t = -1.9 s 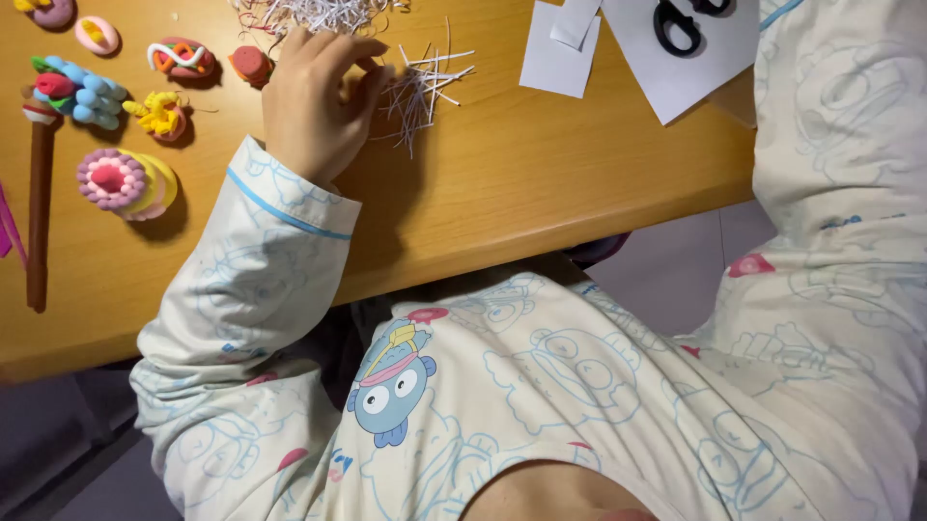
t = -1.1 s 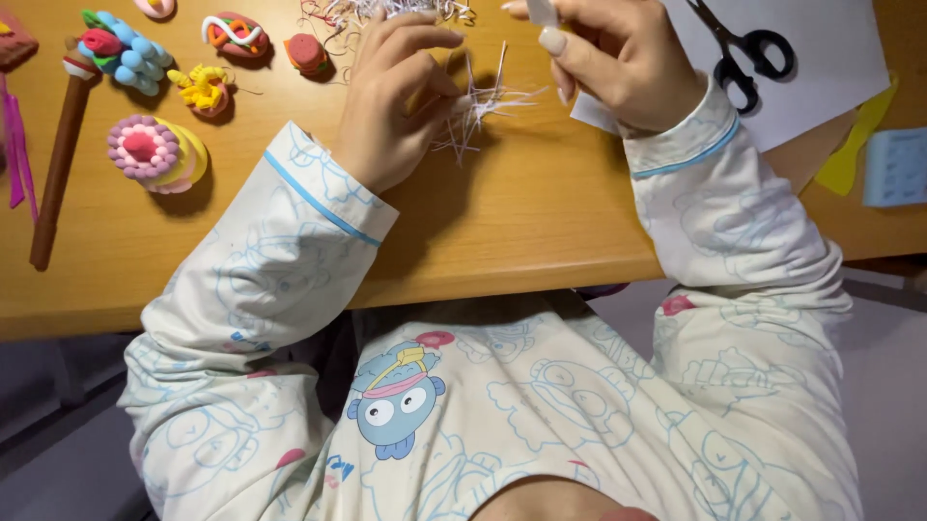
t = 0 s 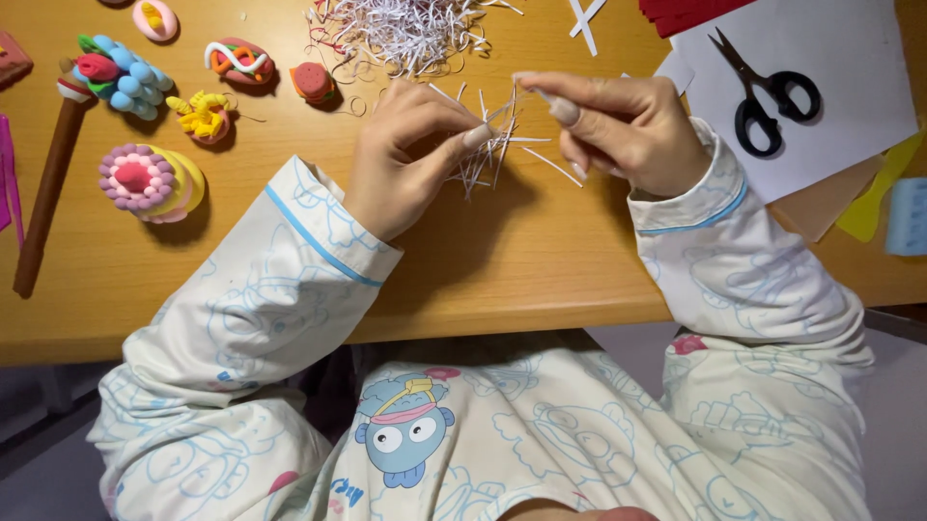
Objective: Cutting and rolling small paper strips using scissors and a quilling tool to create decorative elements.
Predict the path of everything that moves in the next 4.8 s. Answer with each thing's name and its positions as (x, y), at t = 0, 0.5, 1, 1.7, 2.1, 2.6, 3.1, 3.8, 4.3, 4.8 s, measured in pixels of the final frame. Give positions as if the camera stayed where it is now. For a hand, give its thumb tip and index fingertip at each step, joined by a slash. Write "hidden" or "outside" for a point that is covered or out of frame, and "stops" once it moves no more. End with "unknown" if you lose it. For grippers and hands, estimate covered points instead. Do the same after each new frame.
white-tipped quilling tool: (547, 97) (539, 127) (536, 118) (534, 116) (578, 41) (530, 120) (526, 110) (523, 108) (548, 73) (573, 36)
left hand: (487, 131)/(481, 137) (495, 124)/(488, 88) (494, 123)/(486, 129) (500, 122)/(490, 127) (512, 128)/(503, 139) (505, 119)/(496, 127) (504, 110)/(497, 117) (500, 110)/(494, 117) unknown
right hand: (557, 113)/(527, 84) (558, 138)/(520, 109) (551, 127)/(520, 99) (542, 128)/(516, 76) (581, 63)/(566, 26) (539, 132)/(508, 97) (540, 120)/(510, 87) (537, 116)/(508, 82) (581, 34)/(591, 104) (578, 45)/(557, 34)

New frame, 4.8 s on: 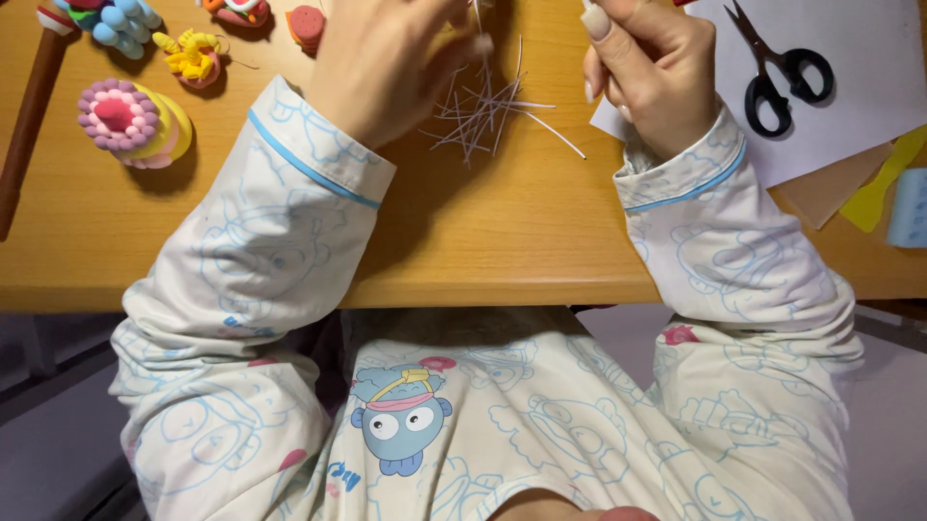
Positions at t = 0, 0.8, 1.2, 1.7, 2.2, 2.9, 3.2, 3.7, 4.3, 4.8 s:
white-tipped quilling tool: (588, 6) (571, 38) (520, 95) (579, 42) (578, 45) (563, 52) (566, 49) (604, 9) (597, 6) (588, 7)
thin white paper strip: hidden (518, 76) (510, 90) (531, 72) (532, 74) (536, 64) (530, 71) (546, 70) (540, 80) (537, 70)
right hand: (592, 14)/(571, 3) (582, 48)/(551, 2) (535, 104)/(507, 68) (590, 56)/(563, 25) (590, 59)/(560, 30) (572, 64)/(546, 29) (575, 67)/(556, 2) outside/(608, 85) (594, 19)/(576, 10) (597, 6)/(591, 56)

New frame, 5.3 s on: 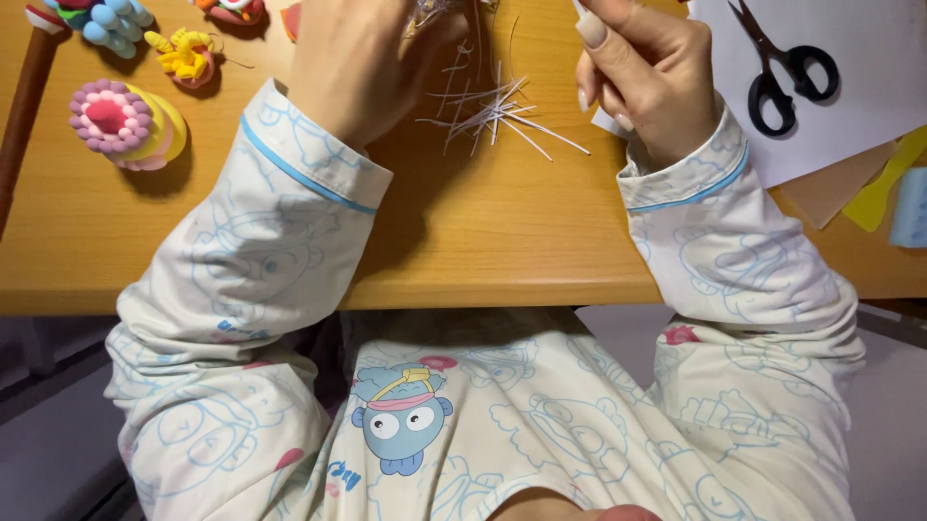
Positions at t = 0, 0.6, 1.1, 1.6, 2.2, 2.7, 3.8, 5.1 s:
white-tipped quilling tool: (579, 9) (588, 10) (569, 37) (572, 30) (548, 62) (542, 65) (532, 70) hidden
thin white paper strip: hidden hidden (512, 26) (539, 38) (528, 65) (544, 29) (527, 67) hidden
right hand: (586, 25)/outside (594, 23)/(570, 2) (583, 50)/(546, 4) (583, 44)/(550, 8) (560, 73)/(528, 38) (552, 77)/(526, 16) (545, 76)/(519, 24) (593, 4)/(595, 71)

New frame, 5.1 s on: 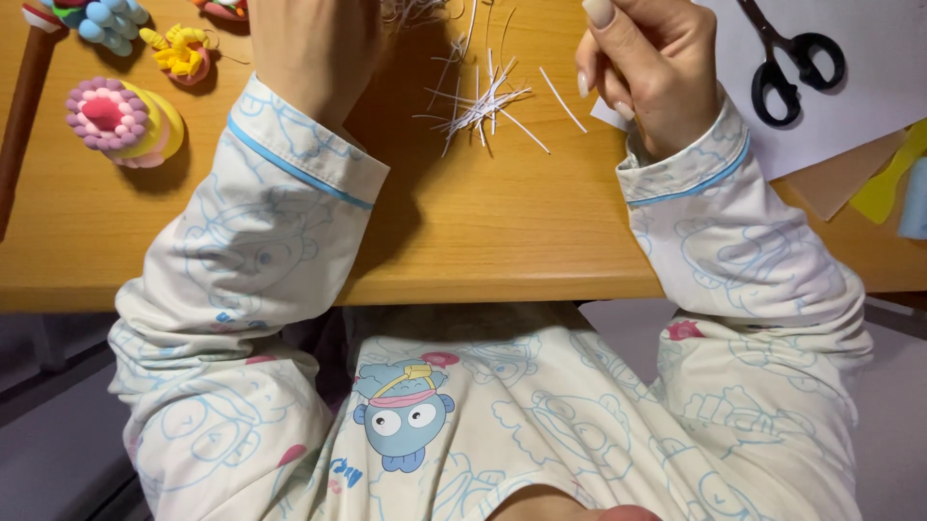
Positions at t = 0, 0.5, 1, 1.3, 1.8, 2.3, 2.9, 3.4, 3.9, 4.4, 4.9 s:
white-tipped quilling tool: hidden hidden (567, 7) (572, 6) (568, 8) (563, 10) (563, 8) (551, 27) (580, 11) (543, 47) (529, 55)
thin white paper strip: hidden hidden hidden hidden hidden hidden (505, 11) (507, 9) (540, 30) (524, 46) (530, 30)
right hand: outside/(592, 66) (587, 3)/(596, 67) (572, 17)/(552, 13) (576, 15)/(554, 23) (571, 13)/(566, 50) (569, 16)/(549, 36) (568, 20)/(543, 11) (562, 46)/outside (586, 28)/outside (553, 58)/(520, 25) (545, 66)/(515, 17)

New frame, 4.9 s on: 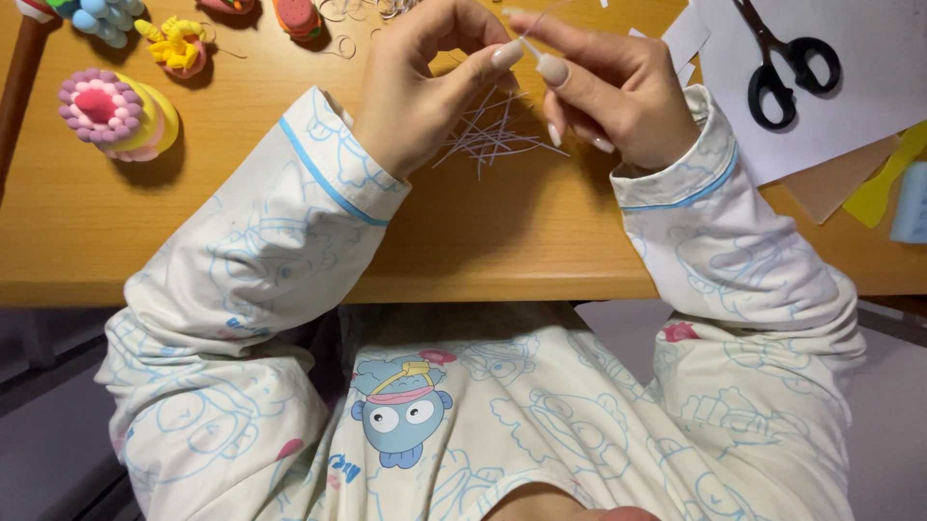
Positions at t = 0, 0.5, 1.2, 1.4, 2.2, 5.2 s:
white-tipped quilling tool: (532, 49) (551, 33) (576, 4) (545, 40) hidden (535, 38)
thin white paper strip: (533, 23) (528, 27) (532, 38) (536, 55) (532, 73) hidden
left hand: (518, 43)/(501, 56) (514, 39)/(498, 47) (515, 44)/(506, 50) (519, 57)/(510, 58) (524, 71)/(506, 69) (502, 12)/(485, 27)
right hand: (548, 60)/(518, 10) (563, 45)/outside (588, 12)/(562, 14) (569, 42)/(559, 77) outside/(615, 72) (556, 49)/outside

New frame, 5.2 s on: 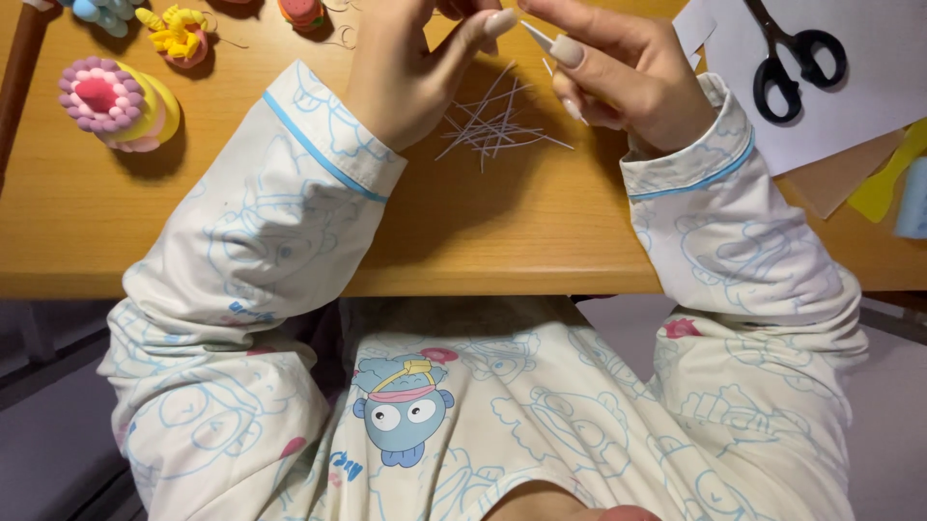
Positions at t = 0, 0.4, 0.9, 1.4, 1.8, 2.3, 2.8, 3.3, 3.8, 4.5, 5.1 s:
white-tipped quilling tool: (539, 36) (562, 15) (590, 5) (559, 25) (539, 39) hidden hidden hidden (511, 68) (561, 13) (559, 21)
thin white paper strip: hidden hidden hidden hidden hidden hidden hidden hidden (484, 61) (533, 18) (531, 20)
left hand: (507, 10)/(490, 25) (515, 21)/(504, 22) (507, 16)/(495, 29) (522, 31)/(506, 43) (514, 21)/(505, 35) unknown
right hand: (560, 47)/outside (580, 25)/outside (598, 3)/(613, 63) outside/(605, 51) (555, 52)/(527, 2) outside/(610, 49) outside/(609, 50) outside/(609, 51) (532, 82)/(494, 28) (583, 24)/outside (583, 34)/outside

